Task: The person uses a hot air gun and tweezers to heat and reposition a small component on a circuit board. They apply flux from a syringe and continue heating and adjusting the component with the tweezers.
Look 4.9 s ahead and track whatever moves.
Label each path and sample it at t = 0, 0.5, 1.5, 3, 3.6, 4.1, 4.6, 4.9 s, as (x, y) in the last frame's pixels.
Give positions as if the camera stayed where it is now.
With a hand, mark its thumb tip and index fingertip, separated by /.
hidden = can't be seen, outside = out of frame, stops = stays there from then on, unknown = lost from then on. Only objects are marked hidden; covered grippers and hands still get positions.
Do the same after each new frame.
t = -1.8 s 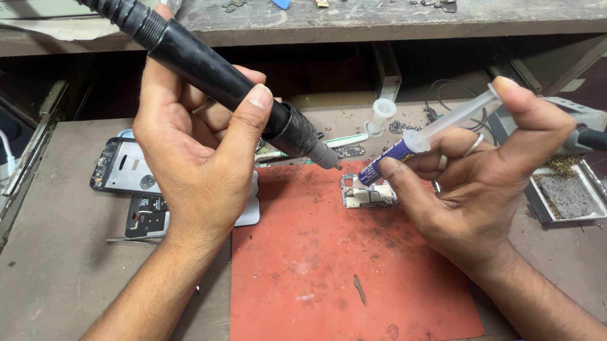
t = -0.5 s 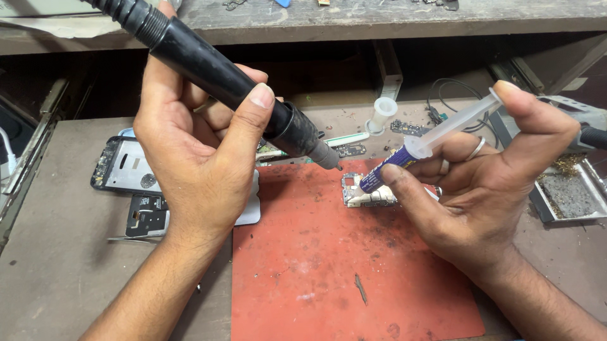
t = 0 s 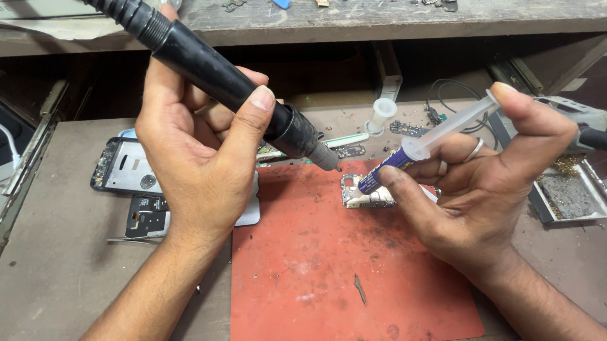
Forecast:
black hot air gun: (226, 86) (227, 87) (239, 89) (267, 100) (267, 101) (266, 100) (258, 95) (254, 93)
flux syringe with blue label: (418, 147) (418, 144) (453, 124) (448, 127) (445, 128) (442, 127) (508, 102) (538, 57)
left hand: (259, 93)/(174, 13) (265, 90)/(175, 9) (272, 101)/(183, 18) (298, 118)/(215, 34) (300, 116)/(216, 28) (299, 116)/(216, 30) (293, 110)/(205, 24) (288, 107)/(199, 21)
right hand: (398, 170)/(492, 98) (398, 167)/(491, 97) (429, 142)/(533, 88) (423, 147)/(525, 94) (421, 148)/(521, 93) (421, 145)/(518, 93) (474, 123)/(536, 106) (505, 91)/(518, 84)

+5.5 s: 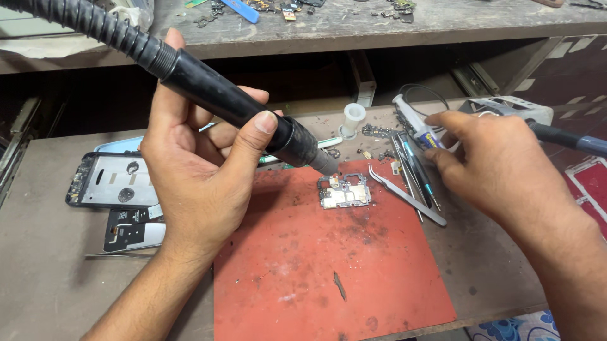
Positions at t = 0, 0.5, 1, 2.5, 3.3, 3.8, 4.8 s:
black hot air gun: (228, 102) (226, 103) (221, 101) (256, 120) (256, 121) stops
curved metal tweezers: (408, 199) (408, 199) (423, 178) (405, 194) stops
left hand: (264, 114)/(176, 34) (262, 119)/(174, 39) (254, 112)/(170, 37) (287, 133)/(217, 55) (286, 138)/(219, 62) (290, 141)/(222, 61) (294, 138)/(221, 55)
right hand: (434, 154)/(433, 121) (413, 178)/(414, 167) (410, 176)/(418, 170) (406, 197)/(406, 187) stops

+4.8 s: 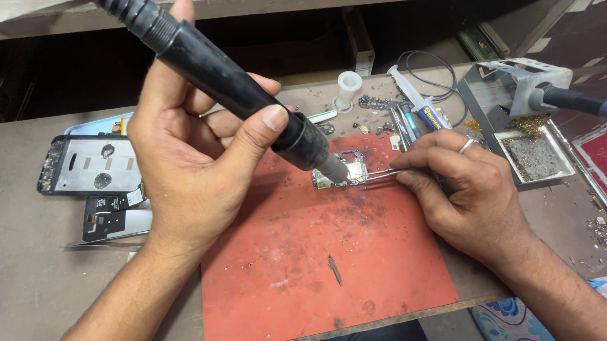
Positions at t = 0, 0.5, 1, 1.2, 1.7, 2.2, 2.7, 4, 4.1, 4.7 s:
left hand: (277, 108)/(186, 9) (275, 106)/(182, 10) (266, 106)/(182, 13) (275, 104)/(190, 1) (278, 107)/(230, 57) (278, 109)/(230, 52) (280, 109)/(225, 44) (281, 113)/(232, 51) stops

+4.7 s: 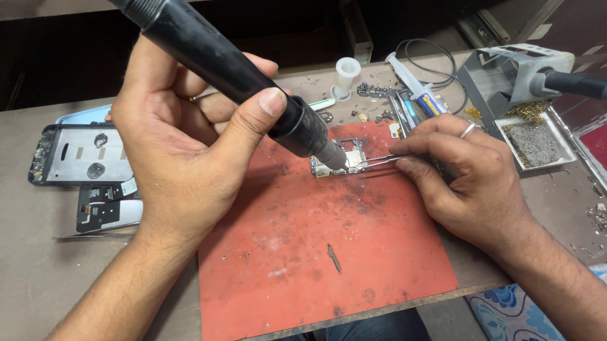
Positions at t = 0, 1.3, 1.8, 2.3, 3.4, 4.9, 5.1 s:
left hand: (273, 91)/(222, 33) (276, 96)/(220, 26) (275, 92)/(214, 18) (275, 93)/(215, 20) (275, 94)/(215, 20) (270, 89)/(210, 17) (273, 95)/(215, 28)

